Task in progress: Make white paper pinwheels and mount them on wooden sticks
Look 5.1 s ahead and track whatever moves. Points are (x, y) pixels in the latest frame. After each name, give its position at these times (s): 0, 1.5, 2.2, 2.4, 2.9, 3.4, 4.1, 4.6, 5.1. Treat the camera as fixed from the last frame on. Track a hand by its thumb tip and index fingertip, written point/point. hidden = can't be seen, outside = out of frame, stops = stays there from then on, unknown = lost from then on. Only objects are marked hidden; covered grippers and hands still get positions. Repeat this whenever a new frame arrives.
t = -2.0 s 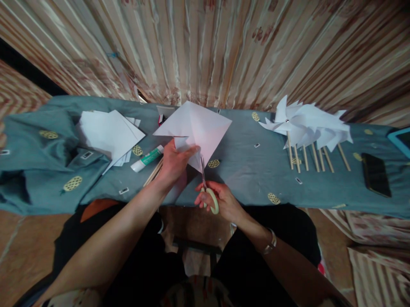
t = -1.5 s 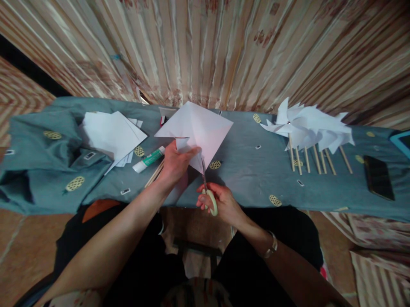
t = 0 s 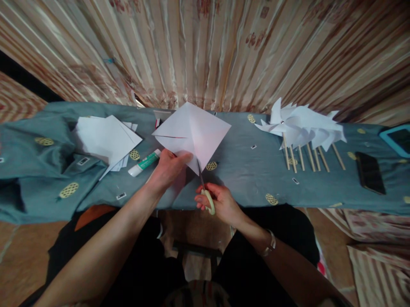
creased white paper square: (192, 137) (197, 143) (198, 146) (199, 145) (200, 146) (202, 148) (202, 148) (202, 149) (178, 129)
scissors with pale yellow handles: (204, 188) (207, 184) (208, 183) (208, 183) (209, 183) (209, 182) (209, 182) (210, 182) (224, 176)
left hand: (195, 155)/(191, 157) (201, 160)/(197, 152) (202, 163)/(198, 154) (202, 163)/(199, 155) (204, 165)/(200, 156) (209, 167)/(201, 157) (208, 167)/(201, 159) (207, 167)/(201, 158) (187, 150)/(184, 146)
right hand: (194, 196)/(196, 194) (197, 191)/(199, 193) (196, 192)/(200, 191) (196, 191)/(200, 193) (196, 191)/(201, 193) (198, 189)/(200, 192) (197, 190)/(200, 192) (196, 191)/(200, 190) (217, 183)/(216, 184)

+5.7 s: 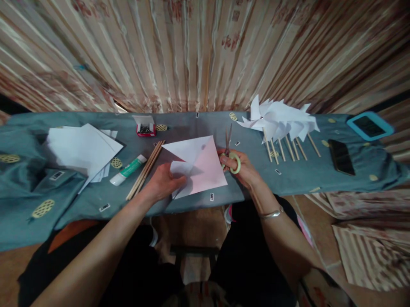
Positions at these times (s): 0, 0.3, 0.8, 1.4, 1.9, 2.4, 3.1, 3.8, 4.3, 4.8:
creased white paper square: (199, 165) (197, 164) (190, 152) (163, 134) (170, 137) (172, 138) (171, 138) (169, 137) (168, 137) (172, 141)
scissors with pale yellow handles: (228, 153) (227, 154) (223, 155) (200, 184) stops
left hand: (188, 179)/(189, 175) (187, 168)/(186, 163) (182, 155)/(186, 153) (147, 139)/(150, 133) (155, 144)/(158, 136) (157, 145)/(162, 140) (157, 145)/(161, 139) (156, 144)/(160, 139) (155, 144)/(156, 137) (160, 146)/(162, 141)
right hand: (219, 157)/(217, 157) (214, 163)/(215, 158) (208, 160)/(212, 159) (194, 193)/(191, 191) (190, 196)/(192, 195) (190, 195)/(192, 195) (191, 196)/(193, 194) (189, 198)/(192, 194) stops

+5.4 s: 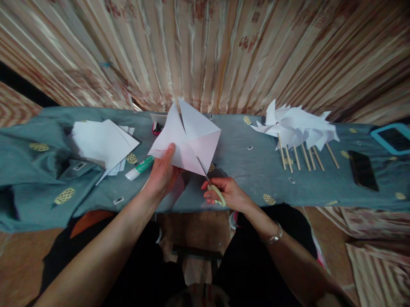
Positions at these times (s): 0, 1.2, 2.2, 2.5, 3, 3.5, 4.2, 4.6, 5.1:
creased white paper square: (187, 140) (194, 146) (196, 148) (196, 147) (176, 135) (207, 174) (203, 159) (178, 136) (183, 137)
scissors with pale yellow handles: (210, 183) (211, 182) (212, 182) (211, 182) (220, 186) (243, 160) (233, 157) (219, 178) (208, 189)
left hand: (176, 144)/(179, 142) (184, 150)/(185, 145) (185, 150)/(185, 145) (183, 151)/(185, 143) (164, 137)/(164, 133) (199, 165)/(198, 163) (212, 168)/(208, 157) (191, 149)/(179, 137) (195, 151)/(182, 138)
right hand: (202, 196)/(203, 191) (201, 195)/(203, 188) (201, 193)/(203, 192) (200, 192)/(204, 191) (214, 201)/(216, 198) (229, 172)/(231, 161) (218, 163)/(222, 159) (209, 185)/(208, 182) (199, 201)/(199, 199)

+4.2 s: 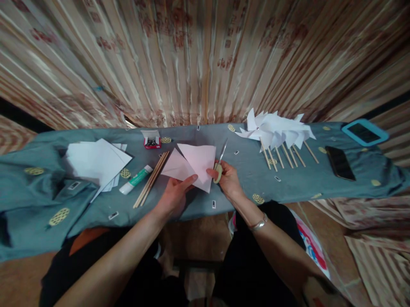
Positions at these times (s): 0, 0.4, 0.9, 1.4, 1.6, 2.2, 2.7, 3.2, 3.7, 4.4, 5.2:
creased white paper square: (192, 167) (168, 149) (172, 150) (176, 151) (176, 151) (174, 151) (173, 151) (172, 150) (175, 151) (178, 153) (180, 155)
scissors with pale yellow handles: (219, 163) (208, 183) (198, 194) (199, 194) (199, 194) stops
left hand: (199, 175)/(196, 165) (179, 160)/(168, 149) (183, 161)/(172, 150) (185, 163)/(175, 151) (185, 163)/(176, 154) (184, 163)/(174, 151) (183, 163)/(175, 153) (181, 162)/(173, 153) (181, 164)/(172, 153) (185, 167)/(177, 158) (186, 170)/(181, 165)
right hand: (205, 170)/(211, 166) (198, 191)/(198, 188) (190, 207)/(191, 206) (189, 205)/(193, 205) (189, 204)/(192, 204) (189, 207)/(192, 205) (187, 207)/(192, 203) (187, 207)/(193, 203) (187, 207)/(194, 203) (187, 205)/(192, 202) (188, 204)/(194, 201)

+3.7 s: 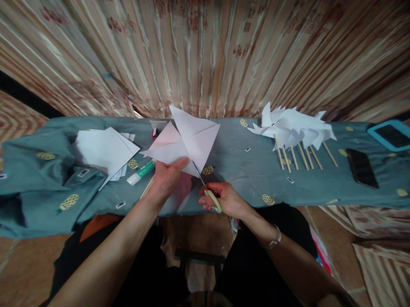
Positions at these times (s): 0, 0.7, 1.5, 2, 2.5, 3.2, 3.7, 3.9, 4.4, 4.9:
creased white paper square: (184, 143) (187, 145) (190, 148) (192, 151) (193, 153) (193, 153) (191, 153) (183, 150) (204, 169) (204, 168)
scissors with pale yellow handles: (206, 188) (207, 188) (208, 187) (209, 186) (209, 186) (208, 186) (207, 186) (208, 190) (251, 163) (250, 164)
left hand: (190, 158)/(181, 146) (194, 161)/(186, 151) (196, 165)/(191, 159) (198, 166)/(193, 162) (201, 170)/(193, 164) (200, 169)/(192, 162) (198, 169)/(189, 162) (191, 164)/(184, 155) (199, 177)/(194, 160) (203, 191)/(206, 175)
right hand: (196, 203)/(201, 199) (196, 201)/(200, 198) (196, 200)/(201, 197) (196, 198)/(202, 196) (197, 197)/(201, 196) (198, 198)/(201, 198) (196, 199)/(200, 197) (199, 205)/(201, 194) (249, 169)/(255, 159) (247, 171)/(254, 164)

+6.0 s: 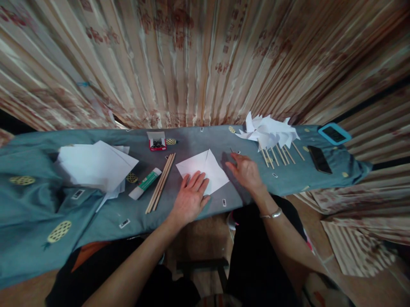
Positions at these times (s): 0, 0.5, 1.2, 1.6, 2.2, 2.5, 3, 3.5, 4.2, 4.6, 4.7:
green and white glue stick: (149, 181) (149, 181) (149, 181) (149, 181) (202, 164) (206, 175) (222, 164) (217, 160) (218, 161) (215, 163) (214, 163)
white glue stick cap: (136, 194) (136, 194) (136, 194) (136, 194) (192, 159) (193, 175) (145, 173) (151, 175) stops
left hand: (208, 195)/(208, 181) (208, 195)/(209, 181) (210, 197)/(209, 180) (202, 192)/(208, 181) (188, 175)/(188, 165) (198, 173)/(196, 168) (154, 174)/(148, 166) (181, 181)/(184, 170) (209, 199)/(209, 182) stops
right hand: (227, 163)/(229, 155) (207, 156)/(211, 140) (212, 143)/(212, 136) (144, 185)/(136, 183) (198, 170)/(197, 169) (201, 182)/(197, 175) (217, 167)/(217, 162) (216, 153)/(216, 159) (211, 160)/(215, 162) (208, 165)/(212, 164) (207, 165)/(211, 163)

